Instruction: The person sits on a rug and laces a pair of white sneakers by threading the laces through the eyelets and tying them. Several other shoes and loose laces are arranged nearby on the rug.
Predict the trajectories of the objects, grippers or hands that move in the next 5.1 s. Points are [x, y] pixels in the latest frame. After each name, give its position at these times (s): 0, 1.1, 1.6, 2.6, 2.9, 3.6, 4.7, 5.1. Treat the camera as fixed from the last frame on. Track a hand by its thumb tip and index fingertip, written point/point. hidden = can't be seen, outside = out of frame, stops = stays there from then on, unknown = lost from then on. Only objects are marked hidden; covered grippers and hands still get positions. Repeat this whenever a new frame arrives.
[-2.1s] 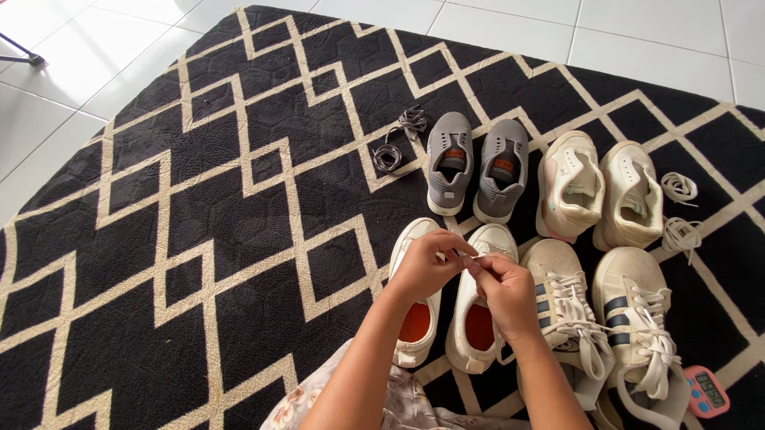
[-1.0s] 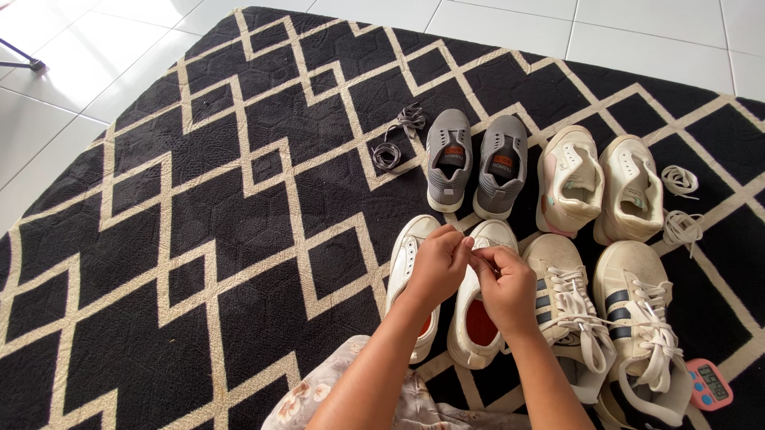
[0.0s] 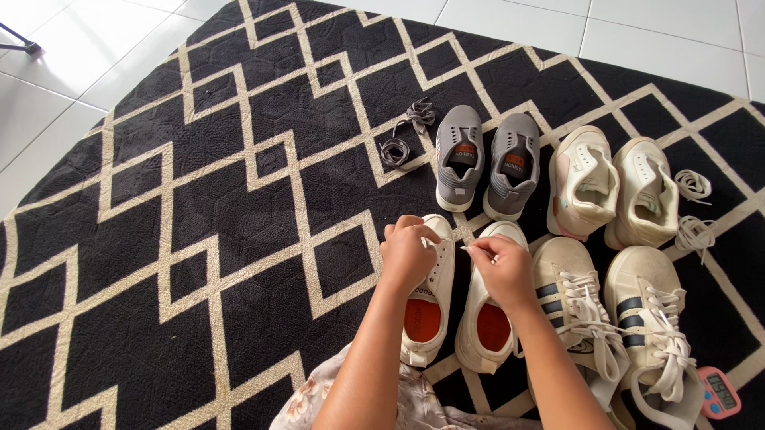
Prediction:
white shoelace: [464, 248] [448, 240] [445, 235] [438, 224] [450, 239] [484, 247] stops
left hand: [429, 251]/[436, 244] [435, 249]/[437, 239] [436, 245]/[438, 237] [431, 228]/[429, 223] [428, 277]/[427, 230] [409, 238]/[412, 233] [409, 233]/[414, 232] [420, 251]/[411, 237]
right hand: [472, 250]/[474, 248] [452, 239]/[451, 241] [448, 238]/[447, 240] [439, 225]/[437, 224] [444, 214]/[440, 214] [424, 234]/[426, 234] [420, 232]/[421, 231] [419, 236]/[419, 237]

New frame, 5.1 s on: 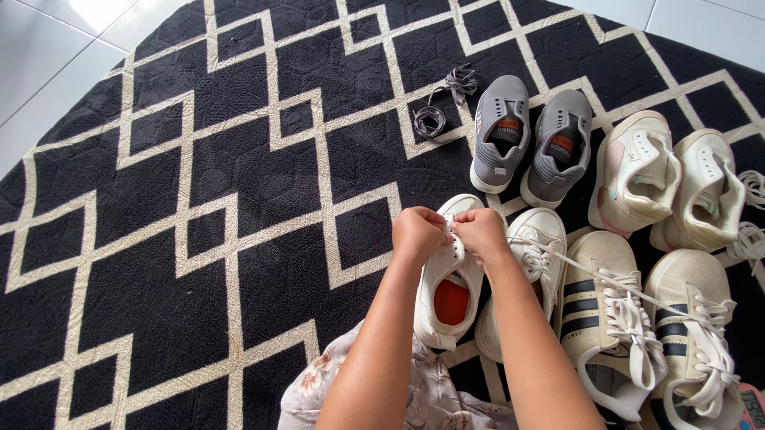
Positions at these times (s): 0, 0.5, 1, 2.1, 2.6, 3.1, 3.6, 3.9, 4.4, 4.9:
white shoelace: [514, 241] [519, 241] [521, 241] [514, 234] [490, 220] [471, 225] [478, 224] [481, 227] [474, 222] [475, 218]
left hand: [451, 241]/[442, 225] [451, 242]/[442, 225] [455, 235]/[441, 221] [437, 232]/[443, 219] [465, 222]/[464, 214] [467, 218]/[464, 223] [479, 220]/[481, 213] [486, 225]/[492, 218] [478, 211]/[469, 213] [469, 202]/[467, 216]
right hand: [451, 224]/[450, 225] [457, 228]/[477, 211] [455, 224]/[465, 208] [450, 224]/[464, 208] [474, 223]/[487, 210] [471, 224]/[469, 217] [484, 217]/[474, 220] [491, 219]/[480, 223] [479, 221]/[477, 209] [478, 216]/[474, 212]

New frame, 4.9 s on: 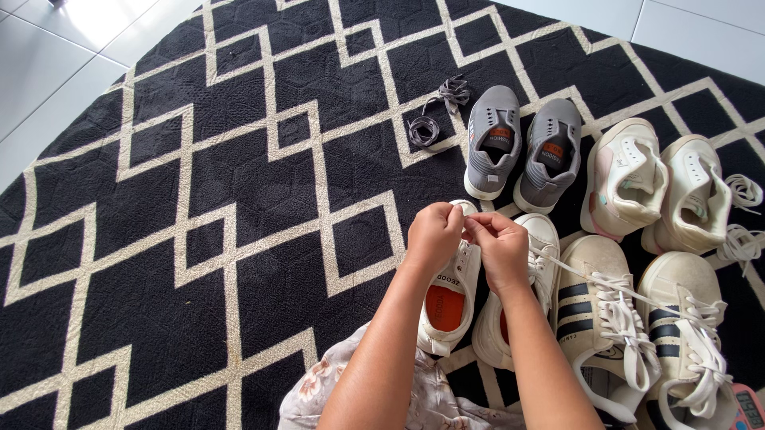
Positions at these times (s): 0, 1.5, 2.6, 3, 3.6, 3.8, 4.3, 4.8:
white sneaker with orange insole: [447, 278] [441, 279] [441, 295] stops
white shoelace: [465, 223] [501, 243] [414, 228] [416, 231] [465, 213] [472, 186] [479, 195] [490, 206]
left hand: [459, 208]/[457, 222] [431, 228]/[435, 228] [299, 196]/[309, 195] [357, 192]/[346, 196] [446, 190]/[454, 192] [460, 181]/[463, 177] [470, 180]/[471, 167] [461, 180]/[466, 175]
right hand: [468, 221]/[464, 218] [444, 228]/[447, 232] [451, 255]/[482, 231] [453, 254]/[469, 261] [473, 209]/[468, 201] [477, 188]/[470, 180] [485, 181]/[480, 167] [534, 167]/[530, 156]

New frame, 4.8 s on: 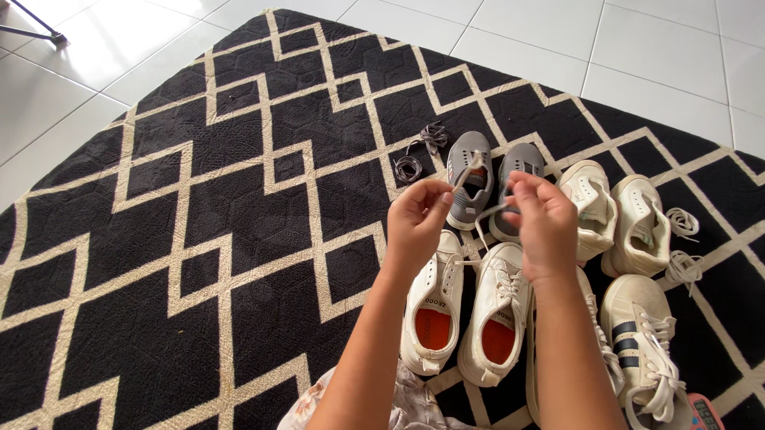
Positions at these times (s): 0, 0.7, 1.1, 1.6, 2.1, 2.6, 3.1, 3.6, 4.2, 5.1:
white sneaker with orange insole: [434, 302] [434, 302] [434, 302] [434, 302] [434, 302] [434, 302] [434, 302] [433, 290] stops
white shoelace: [475, 219] [467, 214] [470, 227] [479, 229] [479, 231] [483, 231] [438, 237] [456, 242] [463, 245] [462, 244]
left hand: [450, 195]/[454, 191] [459, 196]/[467, 191] [469, 209]/[462, 195] [484, 213]/[489, 208] [478, 212]/[478, 213] [481, 218]/[482, 212] [419, 191]/[418, 194] [445, 238]/[445, 232] [456, 255]/[455, 251] [450, 258]/[452, 251]
right hand: [511, 186]/[508, 176] [467, 205]/[469, 201] [493, 213]/[484, 191] [493, 201]/[489, 220] [496, 212]/[490, 203] [490, 204]/[493, 221] [456, 230]/[458, 245] [434, 291]/[452, 255] [475, 279]/[463, 257] [465, 254]/[461, 257]

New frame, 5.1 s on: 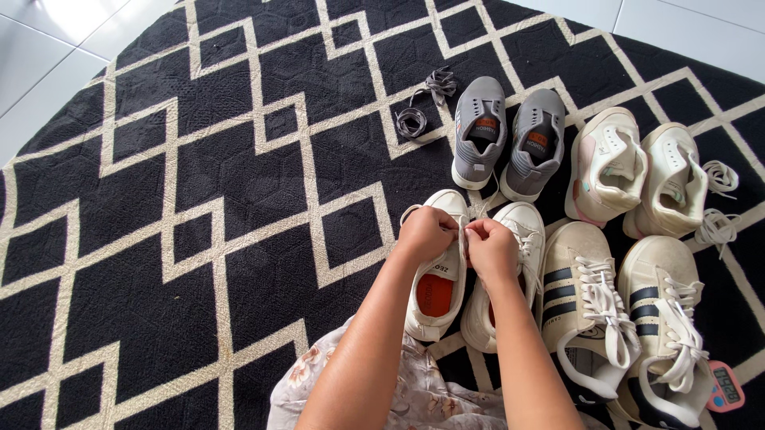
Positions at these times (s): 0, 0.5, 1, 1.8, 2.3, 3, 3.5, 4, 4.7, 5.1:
white shoelace: [465, 220] [477, 232] [518, 239] [474, 229] [490, 228] [487, 223] [494, 223] [497, 228] [498, 244] [491, 246]
left hand: [452, 235]/[455, 227] [428, 226]/[422, 189] [411, 227]/[424, 213] [454, 231]/[452, 210] [482, 229]/[497, 211] [502, 205]/[497, 206] [500, 215]/[492, 214] [502, 227]/[497, 218] [507, 213]/[506, 219] [492, 198]/[506, 193]
right hand: [469, 231]/[465, 233] [552, 217]/[554, 213] [689, 223]/[695, 220] [486, 231]/[496, 231] [544, 205]/[531, 205] [503, 210]/[508, 192] [506, 216]/[507, 211] [513, 212]/[506, 207] [521, 224]/[505, 219] [517, 222]/[508, 223]

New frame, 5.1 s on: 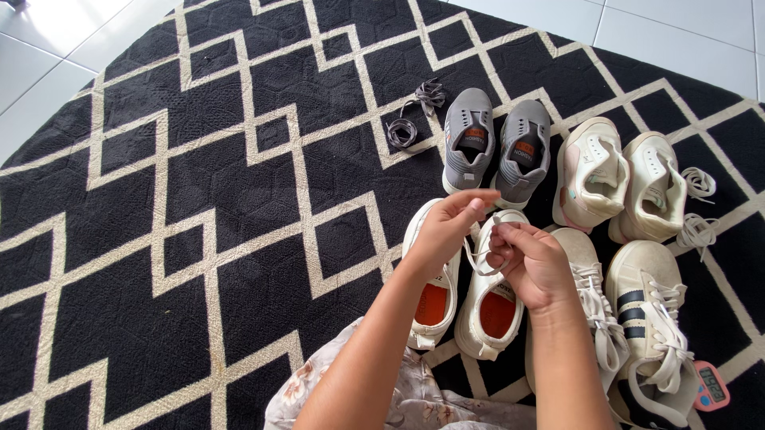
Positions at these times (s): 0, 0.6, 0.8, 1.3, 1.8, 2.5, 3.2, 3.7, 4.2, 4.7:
white shoelace: [482, 251] [489, 227] [485, 222] [451, 230] [438, 233] [425, 228] [424, 231] [425, 230] [420, 231] [410, 225]
left hand: [483, 204]/[496, 198] [491, 215]/[482, 227] [485, 205]/[474, 226] [438, 247]/[438, 226] [418, 233]/[419, 231] [411, 239]/[418, 230] [416, 233]/[416, 230] [414, 237]/[413, 234] [418, 232]/[417, 229] [358, 191]/[366, 190]
right hand: [507, 227]/[498, 228] [494, 231]/[488, 233] [486, 226]/[483, 225] [459, 225]/[456, 227] [439, 229]/[437, 234] [426, 229]/[427, 232] [426, 233]/[423, 232] [427, 232]/[424, 234] [428, 236]/[427, 236] [434, 255]/[460, 220]

